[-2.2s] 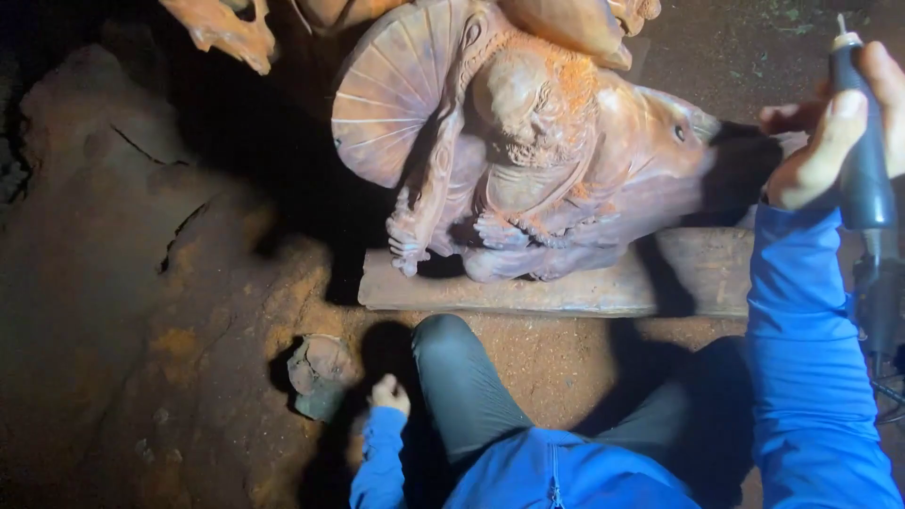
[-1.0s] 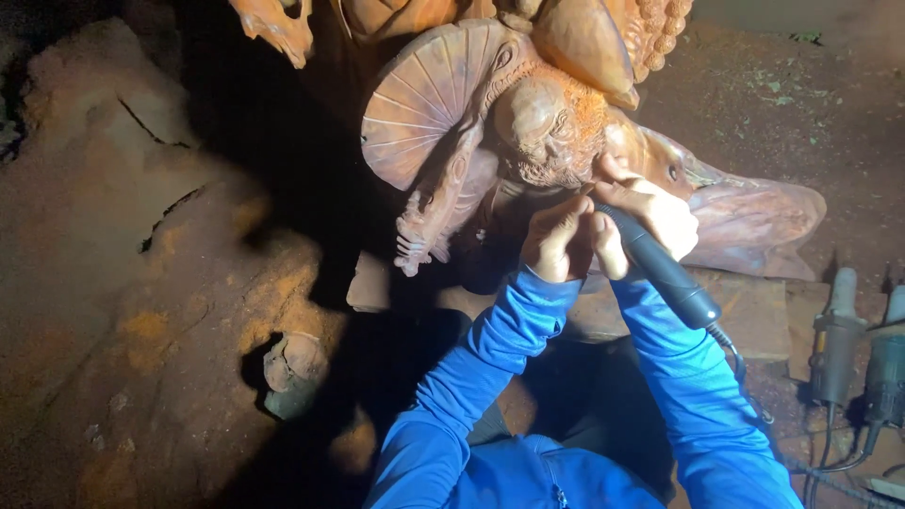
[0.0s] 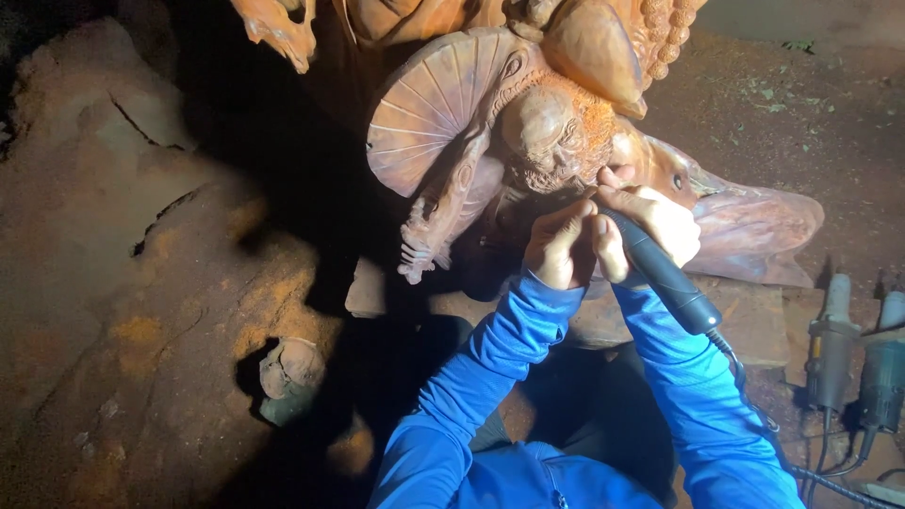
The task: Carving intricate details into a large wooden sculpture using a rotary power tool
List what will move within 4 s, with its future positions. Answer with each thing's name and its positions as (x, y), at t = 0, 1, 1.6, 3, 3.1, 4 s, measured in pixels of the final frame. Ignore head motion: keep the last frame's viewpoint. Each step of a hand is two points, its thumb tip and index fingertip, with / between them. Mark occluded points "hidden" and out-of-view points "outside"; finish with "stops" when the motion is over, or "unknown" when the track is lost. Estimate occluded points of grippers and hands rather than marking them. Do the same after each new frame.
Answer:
dark handheld rotary carving tool: (660, 271) (673, 262) (688, 253) (674, 274) (681, 270) (691, 256)
left hand: (588, 208)/(598, 215) (590, 202)/(603, 212) (596, 199)/(611, 206) (586, 214)/(598, 233) (593, 216)/(607, 231) (598, 196)/(612, 203)
right hand: (597, 222)/(599, 185) (607, 206)/(604, 173) (612, 194)/(608, 174) (616, 211)/(615, 190) stops

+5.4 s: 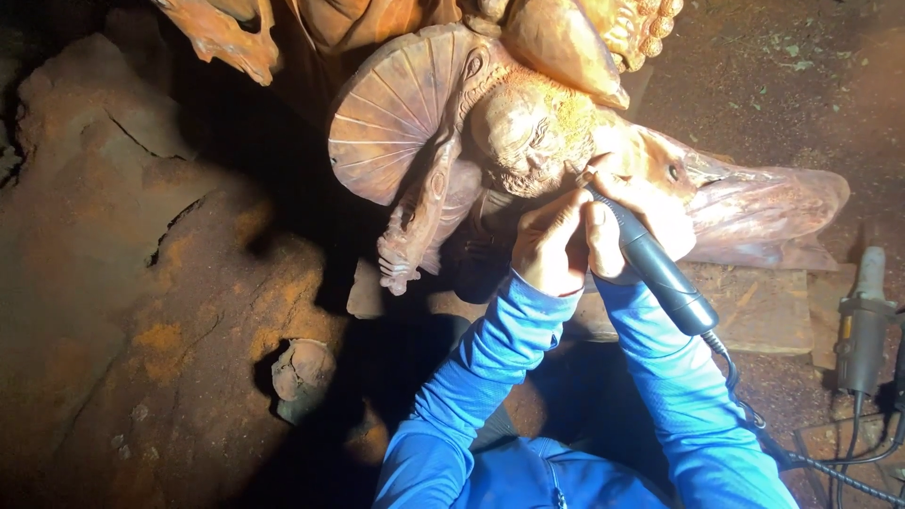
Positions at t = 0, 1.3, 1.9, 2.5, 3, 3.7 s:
dark handheld rotary carving tool: (655, 267) (654, 302) (619, 296) (625, 294) (618, 304) (614, 351)
left hand: (577, 197)/(596, 211) (576, 232)/(591, 236) (550, 227)/(561, 228) (556, 228)/(567, 226) (555, 225)/(567, 220) (569, 275)/(585, 268)
right hand: (600, 202)/(610, 169) (589, 241)/(592, 211) (553, 235)/(557, 206) (559, 235)/(564, 202) (555, 248)/(564, 214) (573, 354)/(592, 286)

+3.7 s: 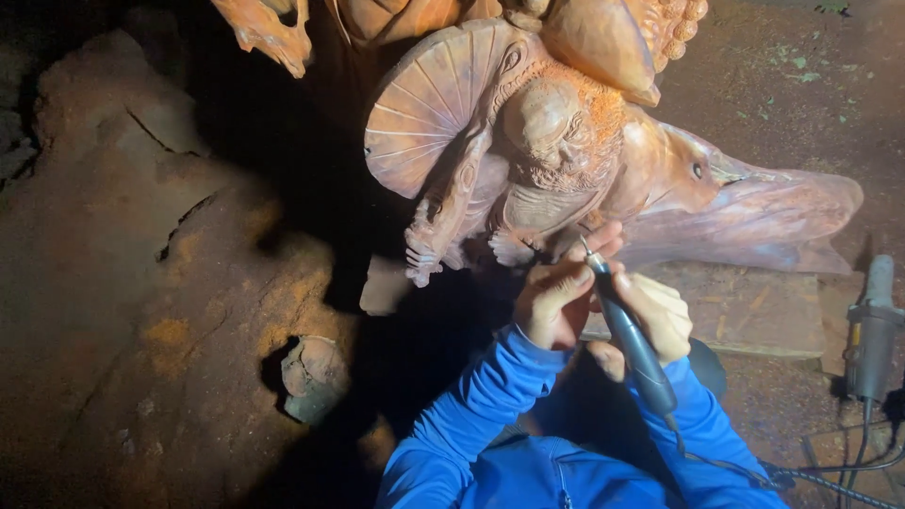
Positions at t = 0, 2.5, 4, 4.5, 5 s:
dark handheld rotary carving tool: (632, 341) (824, 381) (675, 306) (690, 279) (678, 277)
left hand: (588, 267)/(604, 260) outside (584, 235)/(601, 224) (592, 213)/(610, 214) (581, 203)/(603, 212)
right hand: (591, 343)/(612, 277) (796, 340)/(804, 314) (585, 248)/(589, 219) (599, 233)/(600, 203) (594, 227)/(598, 191)

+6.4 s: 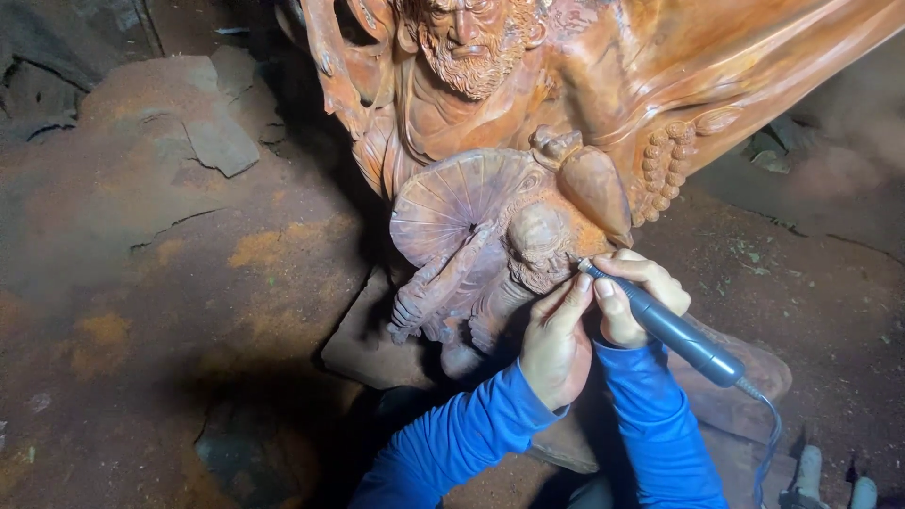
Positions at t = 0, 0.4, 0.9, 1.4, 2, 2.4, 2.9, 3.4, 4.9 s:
dark handheld rotary carving tool: (669, 327) (626, 363) (588, 362) (577, 364) (577, 364) (575, 365) (578, 364) (577, 361) (634, 340)
left hand: (588, 276)/(603, 262) (564, 296)/(580, 297) (538, 297)/(545, 303) (544, 294)/(547, 299) (543, 293)/(546, 298) (543, 296)/(547, 299) (543, 293)/(547, 301) (541, 289)/(545, 301) (571, 279)/(580, 282)
right hand: (600, 279)/(598, 262) (568, 305)/(575, 284) (532, 303)/(541, 285) (543, 307)/(556, 291) (539, 303)/(553, 290) (537, 303)/(551, 290) (541, 302)/(555, 290) (542, 302)/(554, 289) (577, 284)/(580, 265)

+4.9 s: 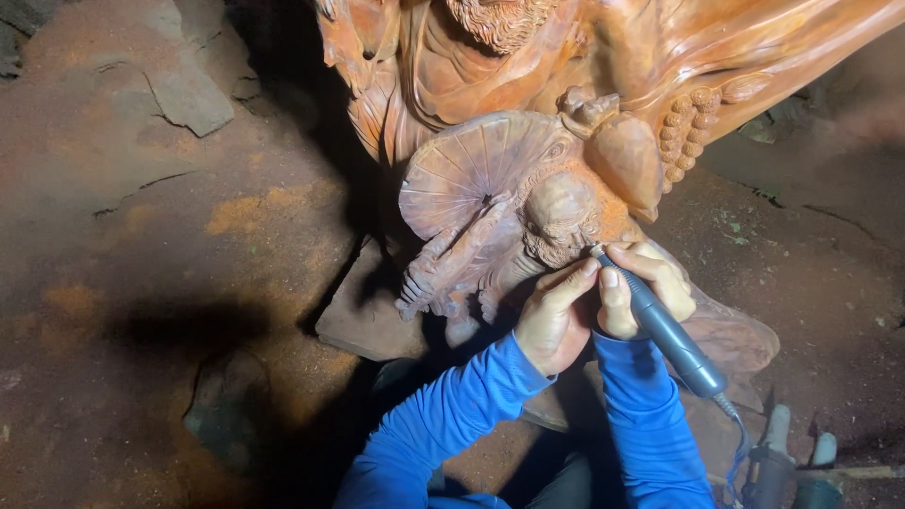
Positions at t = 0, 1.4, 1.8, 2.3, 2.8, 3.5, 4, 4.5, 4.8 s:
dark handheld rotary carving tool: (665, 328) (678, 318) (677, 319) (676, 318) (656, 355) (581, 351) (580, 350) (597, 419) (622, 396)
left hand: (594, 262)/(606, 266) (602, 256)/(613, 246) (605, 256)/(616, 246) (607, 254)/(617, 245) (594, 276)/(605, 280) (551, 277)/(554, 287) (549, 277)/(552, 285) (571, 332)/(578, 328) (579, 323)/(585, 327)
right hand: (606, 269)/(608, 248) (620, 265)/(621, 246) (619, 263)/(621, 246) (622, 260)/(622, 242) (606, 285)/(612, 267) (547, 283)/(564, 271) (547, 278)/(561, 268) (555, 364)/(570, 336) (578, 347)/(592, 310)

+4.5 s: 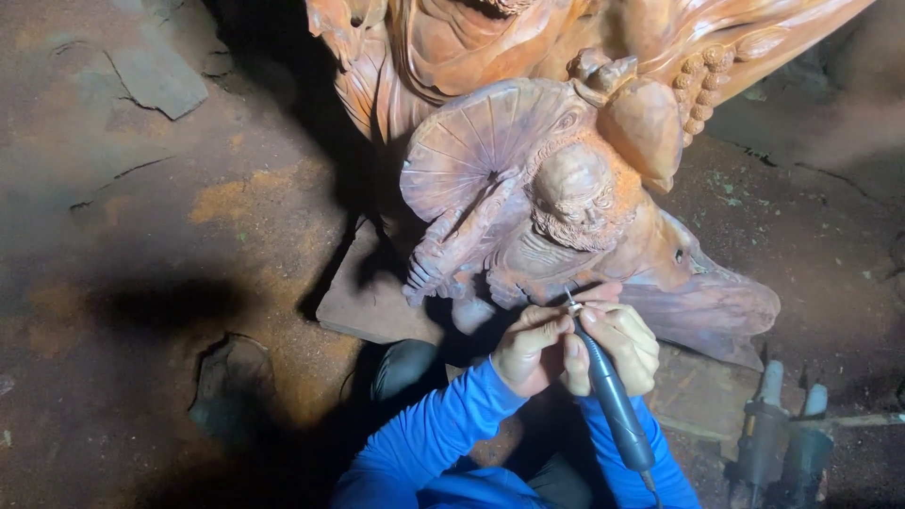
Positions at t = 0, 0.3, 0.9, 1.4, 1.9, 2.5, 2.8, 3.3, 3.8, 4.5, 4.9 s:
dark handheld rotary carving tool: (614, 393) (636, 366) (638, 339) (643, 344) (643, 341) (645, 342) (646, 343) (644, 342) (647, 343) (630, 341) (633, 340)
left hand: (582, 306)/(591, 302) (586, 293)/(593, 297) (592, 260)/(597, 268) (581, 266)/(586, 267) (582, 258)/(586, 263) (585, 260)/(588, 263) (587, 259)/(592, 266) (585, 258)/(591, 265) (588, 258)/(593, 264) (575, 254)/(574, 269) (573, 252)/(573, 269)
right hand: (566, 339)/(579, 309) (591, 320)/(603, 281) (593, 280)/(602, 254) (585, 275)/(594, 253) (579, 268)/(587, 247) (577, 272)/(585, 251) (577, 273)/(585, 252) (575, 273)/(582, 250) (572, 274)/(579, 251) (593, 268)/(599, 249) (596, 271)/(603, 249)

